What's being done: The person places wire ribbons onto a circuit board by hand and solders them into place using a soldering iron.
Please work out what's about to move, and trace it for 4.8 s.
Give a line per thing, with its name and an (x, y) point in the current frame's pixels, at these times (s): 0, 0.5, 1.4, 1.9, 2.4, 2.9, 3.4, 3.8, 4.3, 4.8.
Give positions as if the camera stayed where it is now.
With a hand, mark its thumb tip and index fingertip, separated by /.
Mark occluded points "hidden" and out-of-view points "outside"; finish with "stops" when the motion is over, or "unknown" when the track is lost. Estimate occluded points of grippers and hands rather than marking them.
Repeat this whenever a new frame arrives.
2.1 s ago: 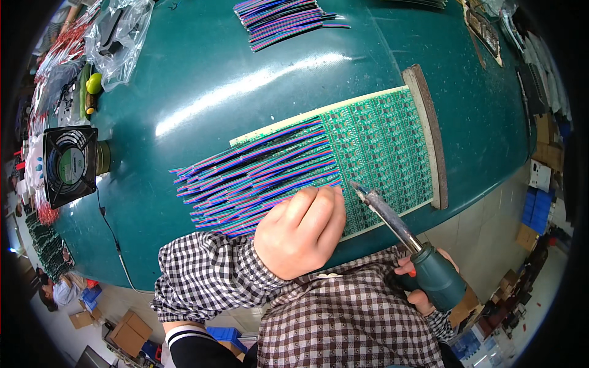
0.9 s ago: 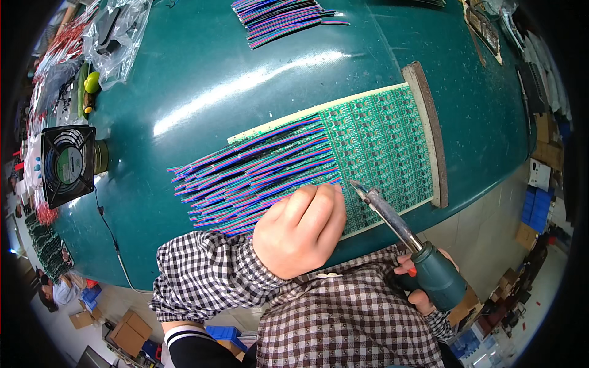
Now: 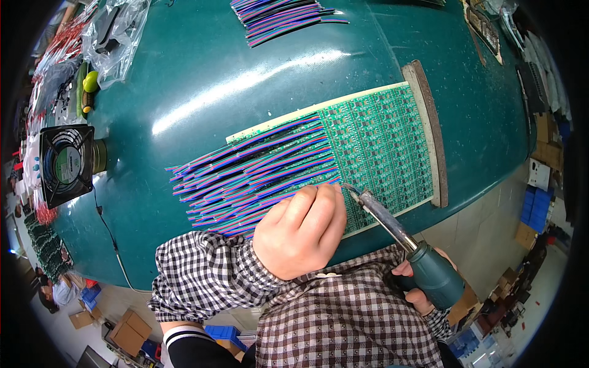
green soldering gun: (421, 255) (425, 257) (422, 256) (425, 258) (423, 259) (423, 257) (422, 257) (422, 257) (431, 256) (468, 225)
left hand: (324, 209)/(336, 187) (323, 208)/(335, 188) (325, 212)/(333, 190) (325, 212)/(334, 190) (323, 212)/(332, 189) (325, 210)/(331, 189) (325, 208)/(331, 187) (325, 208)/(331, 188) (321, 210)/(333, 184) (303, 178)/(333, 148)
right hand: (400, 299)/(400, 266) (405, 301)/(403, 266) (400, 301)/(400, 267) (407, 302)/(402, 268) (404, 302)/(400, 271) (404, 302)/(400, 270) (402, 301)/(400, 269) (401, 300)/(400, 269) (402, 307)/(409, 266) (472, 263)/(443, 229)

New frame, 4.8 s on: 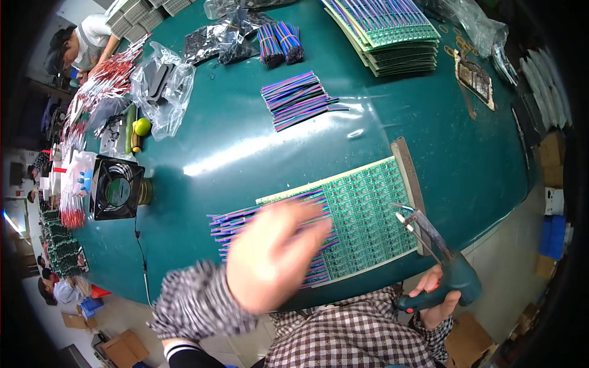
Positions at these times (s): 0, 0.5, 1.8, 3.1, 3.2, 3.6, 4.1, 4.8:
green soldering gun: (452, 264) (454, 249) (444, 274) (408, 294) stops
multicolored wire ribbon: hidden (308, 144) (338, 241) stops
left hand: (306, 231)/(326, 210) (293, 147)/(291, 142) (323, 263)/(332, 245) unknown
right hand: (456, 296)/(430, 270) (462, 278)/(433, 250) (448, 311)/(423, 276) (387, 328)/(392, 306) (387, 328)/(391, 306) (391, 330)/(394, 305) stops

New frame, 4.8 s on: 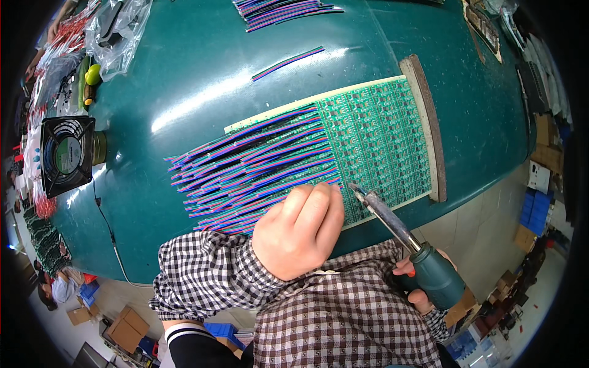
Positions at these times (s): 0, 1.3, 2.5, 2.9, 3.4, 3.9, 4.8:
green soldering gun: (423, 256) (424, 257) (425, 259) (437, 248) (474, 213) (473, 218) (432, 260)
multicolored wire ribbon: (287, 62) (287, 62) (287, 62) (287, 62) (298, 63) (307, 63) (340, 191)
left hand: (324, 212)/(335, 187) (324, 214)/(333, 189) (324, 216)/(333, 192) (322, 216)/(339, 188) (291, 60)/(285, 50) (296, 64)/(289, 59) (323, 222)/(339, 195)
right hand: (405, 297)/(401, 266) (402, 299)/(400, 268) (404, 300)/(402, 271) (417, 299)/(413, 260) (479, 253)/(450, 211) (477, 258)/(448, 220) (408, 303)/(407, 267)

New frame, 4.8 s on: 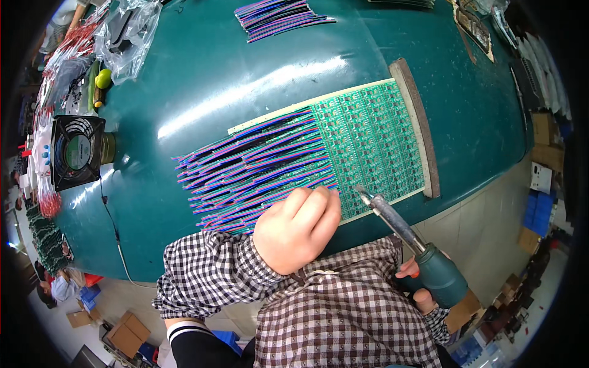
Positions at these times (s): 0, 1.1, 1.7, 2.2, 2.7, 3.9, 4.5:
multicolored wire ribbon: (335, 190) (336, 188) (336, 188) (336, 188) (336, 188) (335, 187) (322, 191)

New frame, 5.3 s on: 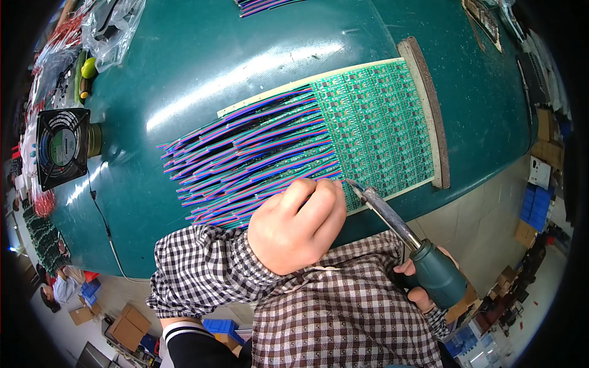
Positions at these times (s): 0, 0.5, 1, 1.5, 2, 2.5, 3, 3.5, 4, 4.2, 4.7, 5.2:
green soldering gun: (425, 253) (429, 254) (426, 253) (425, 253) (437, 248) (486, 202) (487, 186) (476, 194) (475, 200) (473, 209) (455, 231) (432, 256)
multicolored wire ribbon: hidden hidden hidden hidden hidden hidden (304, 42) (316, 57) (287, 24) (308, 78) (338, 186) (338, 186)
left hand: (323, 214)/(336, 189) (324, 215)/(336, 189) (324, 214)/(334, 188) (323, 215)/(336, 188) (324, 214)/(337, 187) (282, 207)/(311, 175) (291, 45)/(287, 39) (309, 61)/(305, 51) (275, 32)/(283, 24) (297, 94)/(300, 76) (326, 221)/(339, 192) (327, 219)/(340, 192)
right hand: (402, 296)/(403, 266) (411, 297)/(404, 262) (406, 297)/(401, 266) (404, 296)/(401, 265) (422, 295)/(410, 258) (495, 242)/(462, 201) (497, 226)/(459, 187) (482, 218)/(450, 187) (486, 231)/(453, 200) (482, 246)/(449, 211) (450, 277)/(429, 226) (410, 298)/(410, 265)

